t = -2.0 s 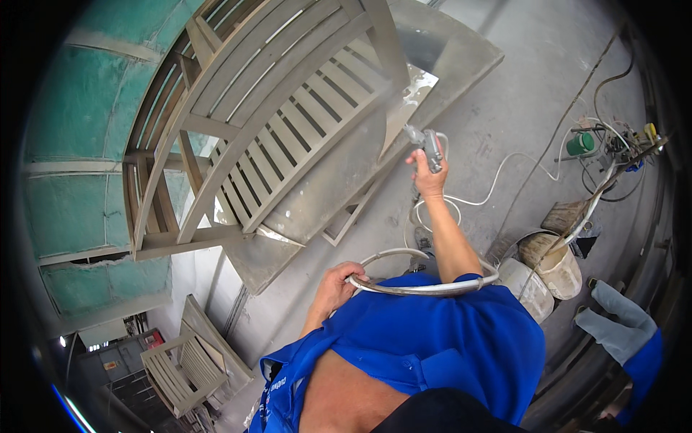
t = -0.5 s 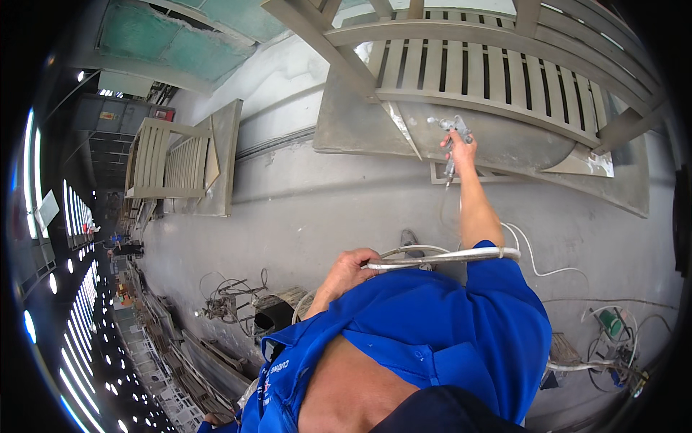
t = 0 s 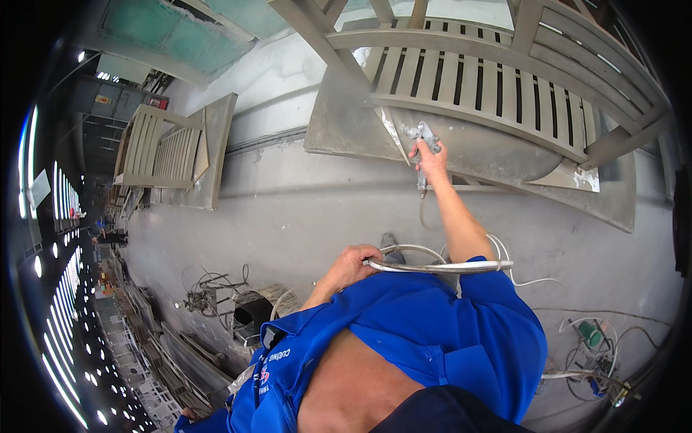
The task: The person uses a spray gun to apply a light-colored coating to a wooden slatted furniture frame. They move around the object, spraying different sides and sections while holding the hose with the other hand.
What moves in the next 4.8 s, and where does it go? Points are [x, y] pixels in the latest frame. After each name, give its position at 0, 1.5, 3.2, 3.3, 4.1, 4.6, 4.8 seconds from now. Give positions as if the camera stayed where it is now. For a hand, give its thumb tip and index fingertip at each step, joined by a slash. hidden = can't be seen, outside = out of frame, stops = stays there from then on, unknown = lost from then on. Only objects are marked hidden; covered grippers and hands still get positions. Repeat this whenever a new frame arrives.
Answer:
metal spray gun: [426, 139] [538, 108] [416, 41] [413, 37] [571, 141] [580, 109] [578, 122]
white spray hose: [438, 267] [430, 303] [396, 171] [394, 169] [471, 236] [519, 258] [532, 257]
left hand: [379, 268]/[378, 260] [365, 251]/[371, 244] [344, 204]/[334, 193] [343, 203]/[333, 193] [406, 221]/[409, 214] [459, 236]/[465, 225] [448, 233]/[456, 223]
right hand: [419, 140]/[418, 133] [517, 113]/[545, 85] [422, 46]/[415, 45] [418, 42]/[411, 43] [571, 138]/[570, 135] [605, 107]/[605, 106] [585, 98]/[588, 97]

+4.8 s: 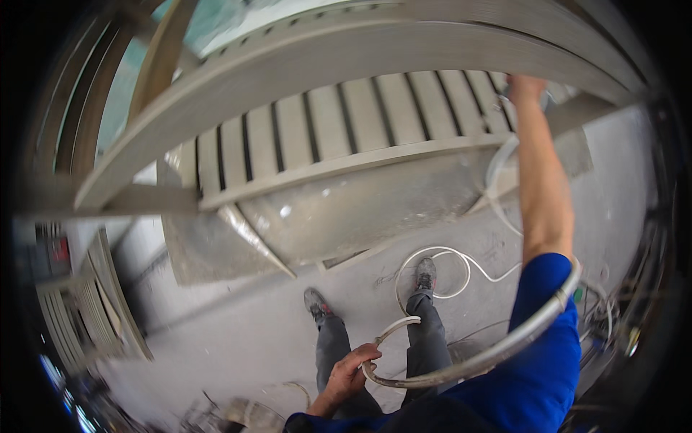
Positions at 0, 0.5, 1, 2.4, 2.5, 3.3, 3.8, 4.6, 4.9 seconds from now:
metal spray gun: [510, 95] [308, 60] [461, 37] [270, 121] [273, 115] [277, 134] [549, 122] [268, 223] [510, 199]
white spray hose: [497, 352] [510, 323] [515, 336] [434, 400] [431, 402] outside outside outside outside
left hand: [372, 366]/[376, 355] [367, 360]/[364, 349] [369, 362]/[372, 352] [330, 400]/[332, 392] [327, 401]/[329, 394] [298, 411]/[293, 404] [316, 410]/[317, 405] [271, 421]/[268, 416] [254, 419]/[251, 416]
right hand: [514, 55]/[517, 51] [282, 30]/[283, 36] [442, 7]/[451, 8] [304, 91]/[310, 96] [300, 99]/[308, 104] [267, 138]/[276, 141] [532, 131]/[539, 124] [257, 239]/[267, 205] [486, 210]/[505, 180]

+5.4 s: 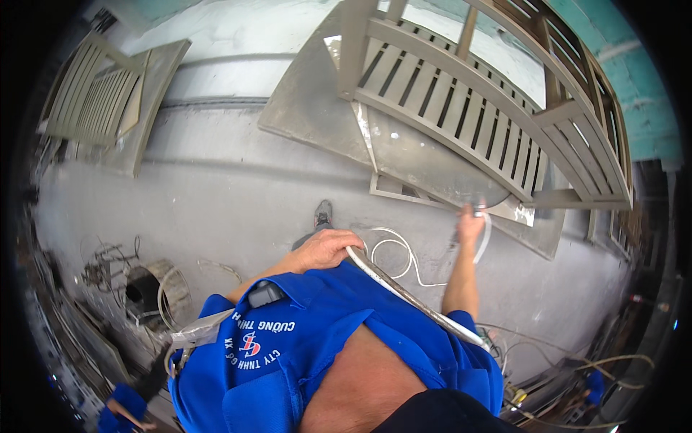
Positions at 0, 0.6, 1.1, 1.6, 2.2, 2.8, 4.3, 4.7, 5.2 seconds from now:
metal spray gun: [475, 208] [351, 129] [288, 30] [319, 90] [333, 25] outside outside [194, 33] [92, 37]
white spray hose: [416, 303] [341, 276] [215, 250] [201, 138] [209, 89] [208, 84] [177, 72] [166, 73] [137, 79]
left hand: [348, 248]/[359, 244] [255, 216]/[256, 210] [185, 167]/[185, 161] [171, 114]/[174, 108] [166, 83]/[169, 80] [162, 81]/[163, 78] [154, 89]/[158, 83] [146, 101]/[147, 96] [114, 134]/[113, 130]
right hand: [465, 206]/[478, 197] [357, 149]/[340, 114] [295, 47]/[277, 5] [311, 89]/[330, 81] [327, 25]/[345, 24] outside outside [196, 22]/[192, 28] [88, 44]/[88, 36]

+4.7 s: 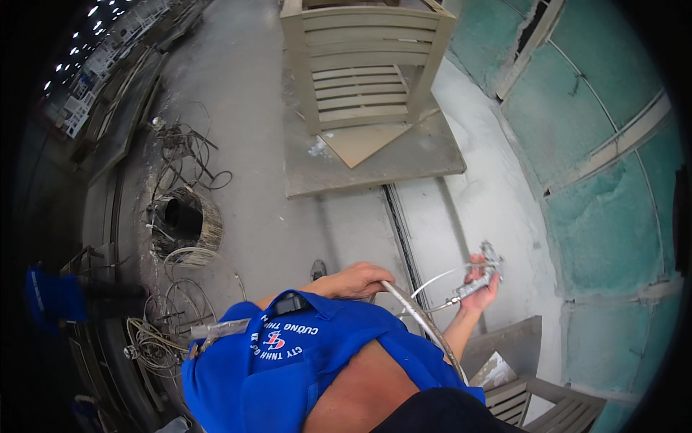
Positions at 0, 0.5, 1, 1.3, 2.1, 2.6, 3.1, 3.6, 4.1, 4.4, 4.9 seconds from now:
metal spray gun: [486, 271] [462, 55] [453, 60] [410, 93] [458, 132] [427, 149] [404, 119] [404, 131] [400, 154] [398, 136] [372, 149]
white spray hose: [427, 325] [413, 270] [396, 250] [415, 272] [411, 230] [410, 236] [426, 247] [413, 231] [408, 220] [407, 221] [375, 236]
left hand: [384, 290]/[391, 286] [323, 242]/[327, 236] [315, 222]/[321, 215] [341, 224]/[344, 220] [347, 218]/[349, 212] [340, 224]/[343, 217] [337, 222]/[338, 215] [332, 224]/[336, 216] [341, 221]/[343, 212] [339, 221]/[342, 210] [309, 222]/[313, 213]
right hand: [501, 271]/[491, 259] [449, 54]/[460, 40] [435, 61]/[446, 47] [405, 97]/[409, 77] [456, 128]/[453, 128] [420, 147]/[430, 138] [403, 131]/[397, 111] [400, 135]/[401, 121] [393, 151]/[392, 152] [396, 137]/[391, 135] [372, 150]/[370, 146]

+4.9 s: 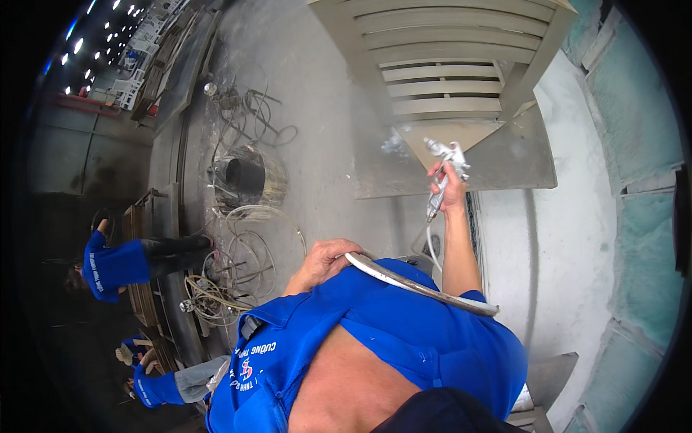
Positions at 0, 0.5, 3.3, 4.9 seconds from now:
metal spray gun: [449, 160] [413, 184] hidden [242, 33]
white spray hose: [419, 289] [308, 283] [117, 187] [230, 92]
left hand: [355, 259]/[360, 250] [264, 268]/[264, 262] unknown
right hand: [448, 162]/[446, 154] [405, 179]/[410, 175] unknown

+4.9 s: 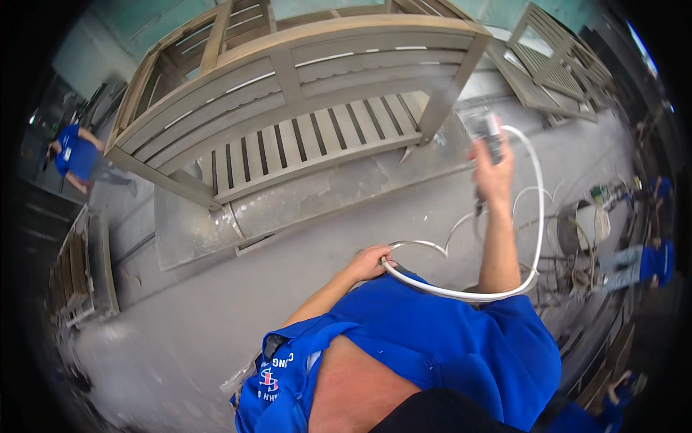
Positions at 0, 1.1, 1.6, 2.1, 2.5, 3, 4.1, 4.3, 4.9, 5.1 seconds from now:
metal spray gun: [490, 137] [407, 180] [414, 151] [401, 171] [283, 214] [275, 198] [202, 195] [281, 176] [258, 171] [252, 169]
white spray hose: [460, 294] [385, 323] [430, 304] [407, 308] [356, 312] [321, 303] [365, 297] [318, 264] [254, 211] [274, 228]
left hand: [393, 265]/[386, 261] [323, 306]/[320, 312] [354, 303]/[343, 301] [337, 322]/[326, 316] [307, 335]/[295, 337] [292, 346]/[290, 346] [295, 300]/[292, 301] [278, 285]/[276, 284] [242, 254]/[247, 244] [256, 266]/[261, 258]
right hand: [472, 138]/[486, 117] [392, 183]/[409, 163] [417, 171]/[410, 143] [398, 178]/[399, 159] [280, 223]/[277, 204] [267, 200]/[266, 199] [203, 204]/[187, 176] [275, 176]/[276, 173] [243, 136]/[241, 138] [250, 146]/[252, 148]

